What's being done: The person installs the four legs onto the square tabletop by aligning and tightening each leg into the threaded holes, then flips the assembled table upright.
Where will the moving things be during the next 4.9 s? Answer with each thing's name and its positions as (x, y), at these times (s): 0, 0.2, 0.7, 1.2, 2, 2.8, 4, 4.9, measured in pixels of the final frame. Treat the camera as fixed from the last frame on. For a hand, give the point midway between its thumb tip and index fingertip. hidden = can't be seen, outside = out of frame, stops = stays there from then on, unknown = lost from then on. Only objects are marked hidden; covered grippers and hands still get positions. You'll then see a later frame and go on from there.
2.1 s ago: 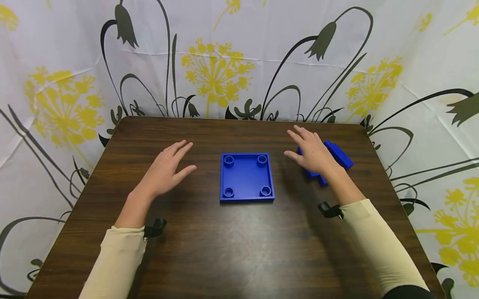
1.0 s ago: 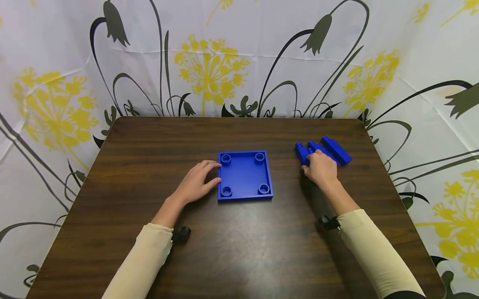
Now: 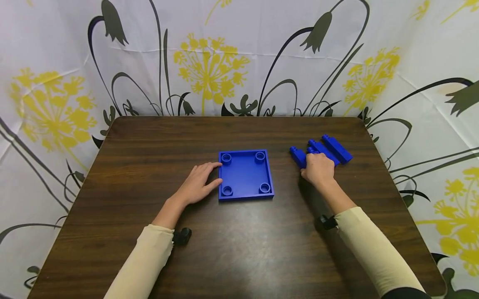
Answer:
blue table leg: (302, 160) (301, 161) (296, 148) (265, 140) (232, 145) (227, 145) stops
right hand: (297, 167) (297, 165) (285, 146) (259, 134) (221, 138) (215, 138) (214, 142) (215, 143)

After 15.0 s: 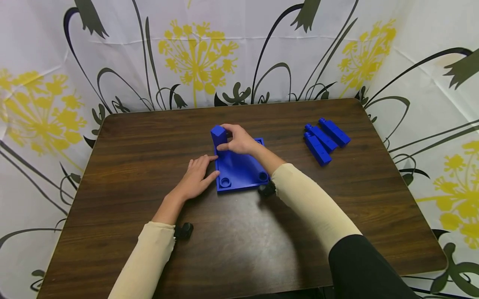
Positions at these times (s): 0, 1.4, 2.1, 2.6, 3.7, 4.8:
right hand: (208, 139) (209, 141) (209, 141) (209, 141) (284, 145) (307, 152)

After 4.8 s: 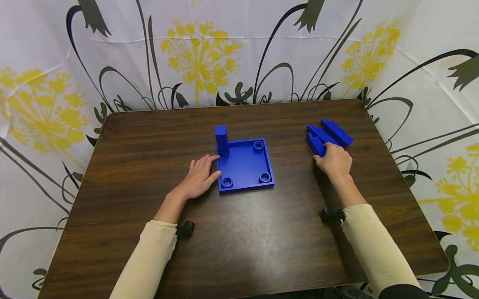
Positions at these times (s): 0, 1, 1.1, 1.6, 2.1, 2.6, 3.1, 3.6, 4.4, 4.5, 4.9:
blue table leg: (317, 147) (311, 129) (310, 128) (293, 128) (272, 131) (266, 132) (262, 133) stops
right hand: (309, 152) (303, 132) (302, 128) (288, 126) (265, 126) (256, 128) (251, 129) (250, 127) (250, 131) stops

